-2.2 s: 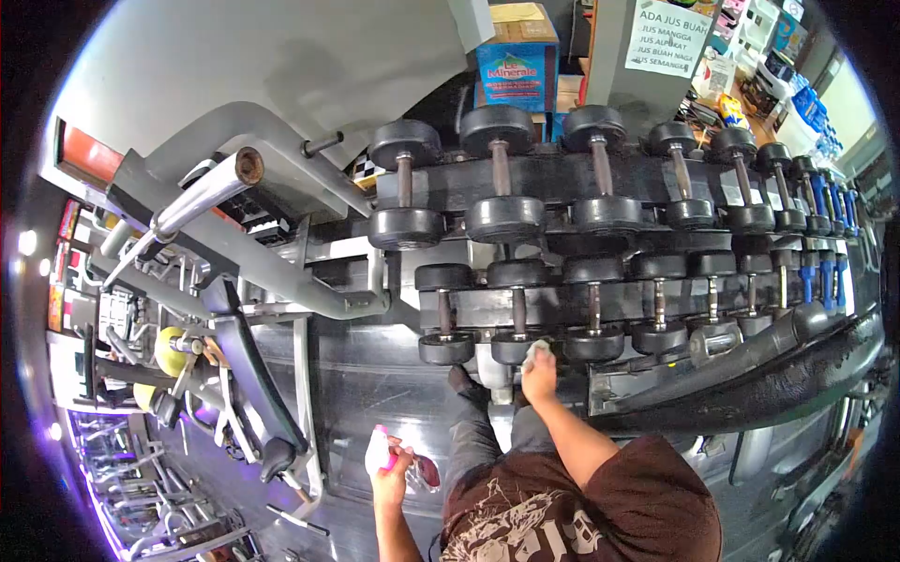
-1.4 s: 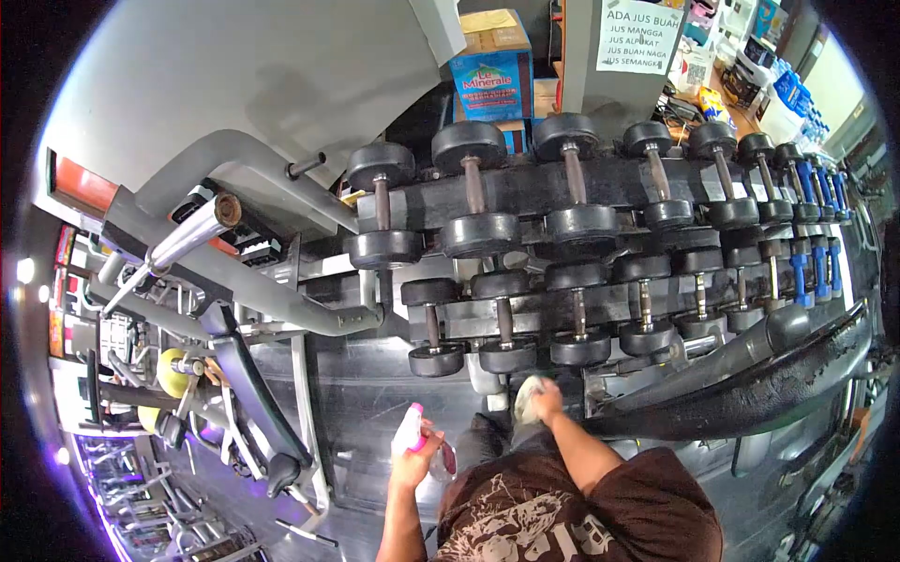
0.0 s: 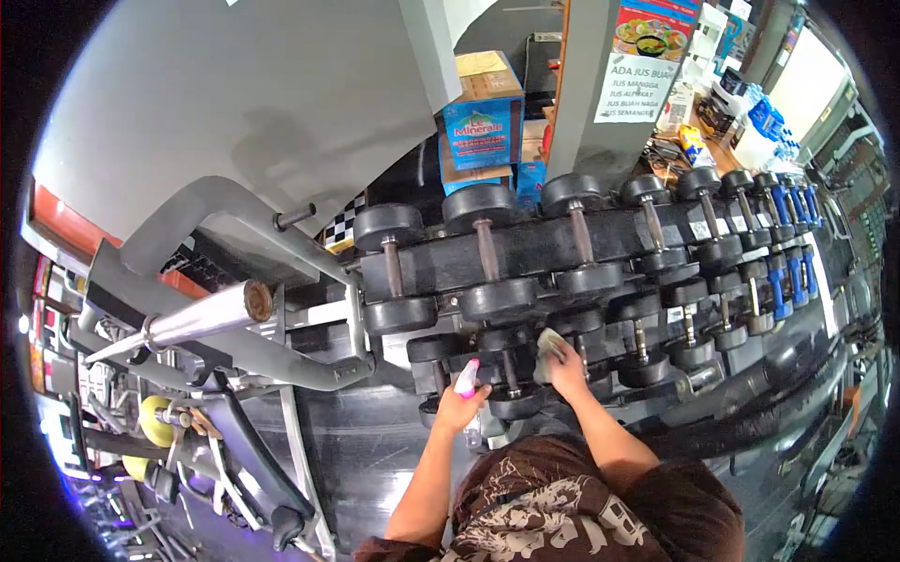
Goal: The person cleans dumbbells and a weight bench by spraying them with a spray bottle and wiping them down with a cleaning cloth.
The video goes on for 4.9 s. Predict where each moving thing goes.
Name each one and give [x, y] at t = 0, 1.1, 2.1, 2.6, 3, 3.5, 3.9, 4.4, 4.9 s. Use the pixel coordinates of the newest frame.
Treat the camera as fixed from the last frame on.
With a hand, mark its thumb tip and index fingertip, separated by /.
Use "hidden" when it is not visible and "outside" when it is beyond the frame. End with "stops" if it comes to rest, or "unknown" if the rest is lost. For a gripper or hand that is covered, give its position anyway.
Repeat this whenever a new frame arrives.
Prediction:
clear spray bottle with pink nozzle: [470, 393] [438, 438] [430, 434] [420, 455] [425, 449] [439, 447] [442, 449] [434, 474] [404, 507]
beige cleaning cloth: [548, 353] [521, 331] [472, 334] [538, 333] [470, 345] [538, 334] [517, 338] [537, 390] [527, 475]
left hand: [488, 388]/[478, 385] [452, 428]/[440, 422] [440, 422]/[430, 420] [429, 445]/[417, 440] [433, 438]/[423, 434] [448, 437]/[437, 433] [452, 441]/[441, 432] [446, 465]/[433, 451] [410, 499]/[409, 497]
right hand: [549, 353]/[551, 339] [516, 344]/[511, 330] [477, 350]/[464, 343] [541, 341]/[531, 330] [473, 361]/[464, 355] [537, 343]/[539, 326] [510, 358]/[507, 337] [539, 388]/[553, 369] [531, 469]/[534, 457]

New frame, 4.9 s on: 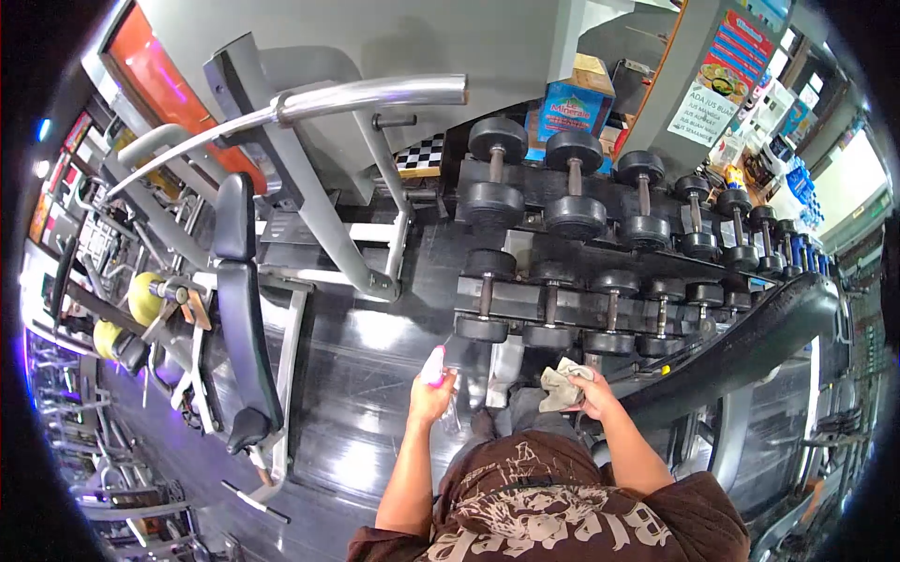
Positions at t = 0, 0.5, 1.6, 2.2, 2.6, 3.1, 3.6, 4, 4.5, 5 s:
clear spray bottle with pink nozzle: [442, 382] [426, 373] [417, 389] [405, 387] [435, 359] [477, 326] stops
beige cleaning cloth: [562, 385] [544, 365] [441, 291] [456, 296] [466, 293] [506, 289] [512, 302] [507, 313] [512, 318] [505, 315]
left hand: [454, 371]/[449, 373] [442, 366]/[433, 365] [428, 381]/[423, 383] [417, 380]/[411, 380] [446, 357]/[440, 350] [486, 326]/[480, 321] [480, 327]/[477, 315] stops
right hand: [570, 376]/[572, 369] [545, 361]/[549, 349] [451, 290]/[442, 278] [466, 299]/[460, 295] [481, 297]/[475, 286] [517, 297]/[512, 285] [520, 300]/[517, 284] [516, 314]/[511, 308] [518, 314]/[511, 310] [514, 320]/[506, 318]

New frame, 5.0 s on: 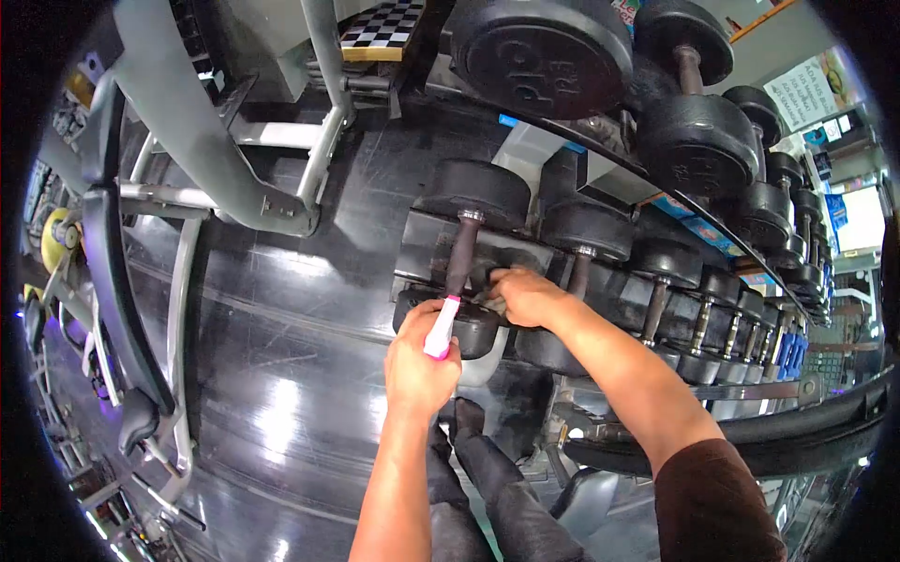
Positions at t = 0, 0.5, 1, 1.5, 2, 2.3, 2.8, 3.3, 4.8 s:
clear spray bottle with pink nozzle: [443, 330] [440, 331] [435, 328] [599, 364] [609, 357] [591, 350] [591, 348] [589, 347] [581, 345]
beige cleaning cloth: [494, 298] [508, 307] [505, 296] [668, 354] [617, 277] [584, 311] [595, 314] [599, 315] [606, 321]
left hand: [451, 344]/[450, 313] [450, 342]/[450, 312] [454, 341]/[451, 308] [610, 367]/[595, 372] [614, 360]/[610, 355] [597, 358]/[599, 333] [596, 353]/[599, 329] [592, 356]/[595, 334] [588, 357]/[590, 334]
right hand: [510, 310]/[493, 303] [522, 311]/[508, 305] [520, 313]/[510, 294] [679, 361]/[683, 349] [614, 302]/[618, 278] [601, 321]/[594, 310] [607, 314]/[605, 308] [612, 316]/[605, 306] [621, 325]/[613, 304]

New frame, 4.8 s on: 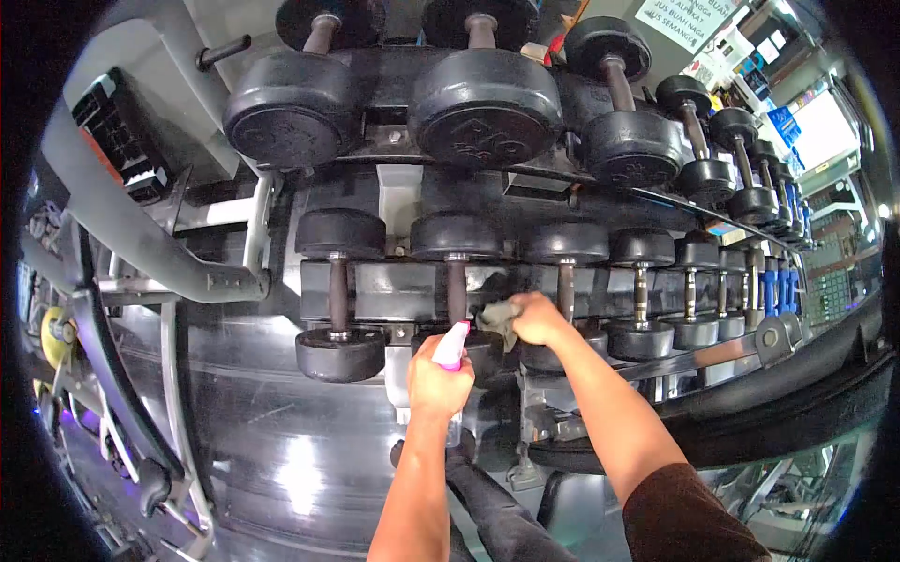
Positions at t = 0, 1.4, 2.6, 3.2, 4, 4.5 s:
clear spray bottle with pink nozzle: [451, 351] [453, 352] [528, 380] [493, 391] stops
beige cleaning cloth: [499, 320] [561, 313] [635, 354] [581, 338] [626, 344] [566, 346]
left hand: [462, 362]/[461, 339] [463, 362]/[460, 342] [550, 395]/[543, 383] [521, 369]/[517, 350] stops
right hand: [514, 320]/[506, 301] [577, 320]/[580, 291] [611, 368]/[639, 358] [578, 367]/[591, 343] [603, 364]/[622, 346] [534, 390]/[533, 377]

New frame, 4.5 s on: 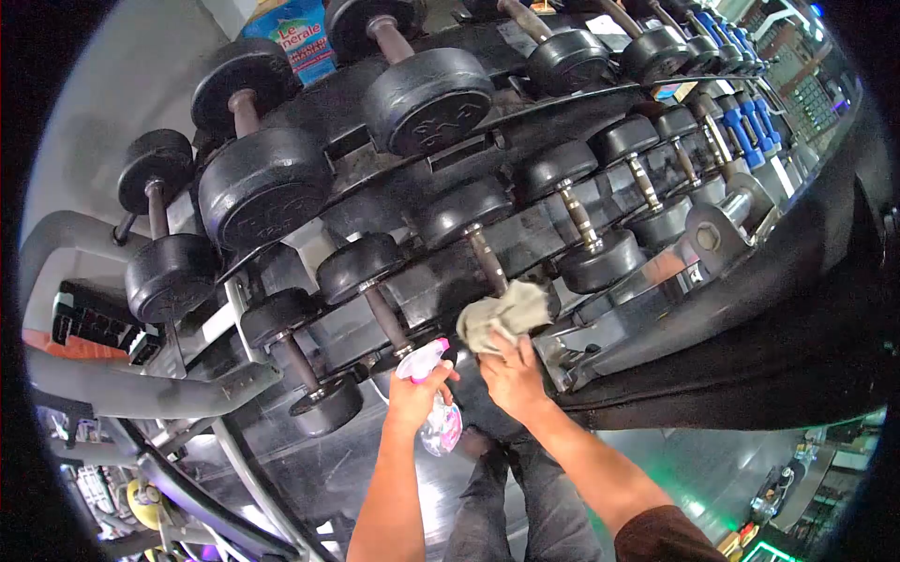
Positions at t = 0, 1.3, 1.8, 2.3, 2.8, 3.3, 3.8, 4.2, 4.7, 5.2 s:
clear spray bottle with pink nozzle: [435, 398] [432, 398] [434, 397] [431, 307] [408, 330] [409, 391] stops
beige cleaning cloth: [502, 316] [522, 282] [499, 463] [511, 425] [502, 305] [461, 184] [434, 191] [416, 195] [412, 203] [460, 176]
left hand: [448, 365]/[445, 349] [446, 364]/[446, 349] [443, 365]/[437, 345] [445, 258]/[432, 245] [412, 281]/[407, 272] [413, 352]/[414, 348] [411, 348]/[411, 346] [408, 346]/[410, 339] stops
right hand: [487, 373]/[482, 361] [538, 293]/[553, 272] [505, 459]/[502, 452] [532, 442]/[523, 441] [519, 314]/[537, 289] [439, 211]/[437, 196] [413, 241]/[417, 240] [408, 233]/[408, 220] [424, 216]/[425, 207] [454, 217]/[456, 202]

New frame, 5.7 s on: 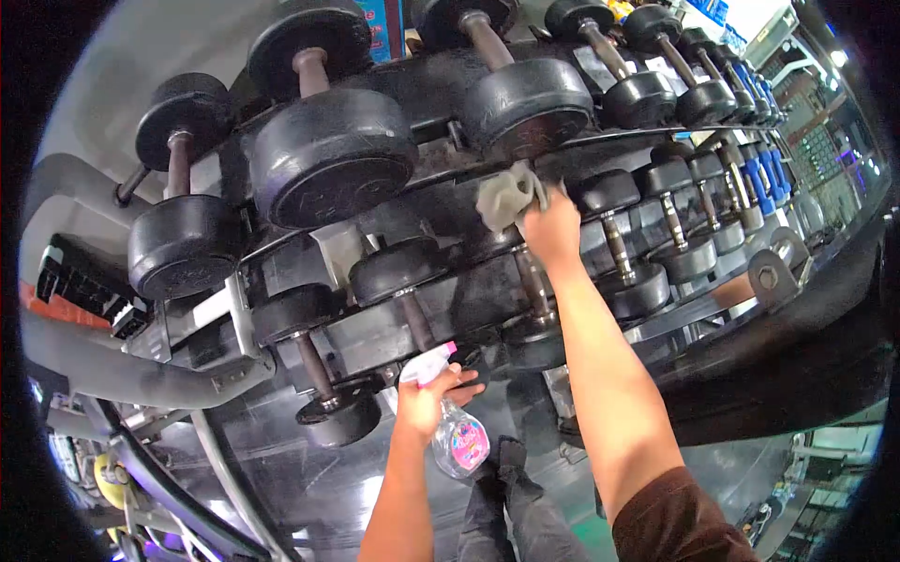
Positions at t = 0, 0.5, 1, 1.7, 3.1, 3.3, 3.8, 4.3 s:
clear spray bottle with pink nozzle: [449, 414] [453, 414] [455, 410] [455, 407] [418, 500] [414, 494] [430, 499] [468, 521]
beige cleaning cloth: [509, 195] [567, 254] [537, 265] [558, 274] [537, 525] [526, 531] [503, 499] [395, 411]
left hand: [457, 366]/[454, 358] [458, 365]/[456, 366] [457, 362]/[455, 363] [455, 358]/[455, 362] [427, 486]/[419, 488] [422, 483]/[416, 487] [433, 488]/[428, 491] [470, 512]/[465, 514]
right hand: [531, 202]/[531, 191] [568, 263]/[583, 253] [549, 282]/[552, 273] [558, 262]/[563, 263] [543, 541]/[551, 526] [526, 538]/[535, 526] [507, 506]/[504, 486] [418, 423]/[401, 420]

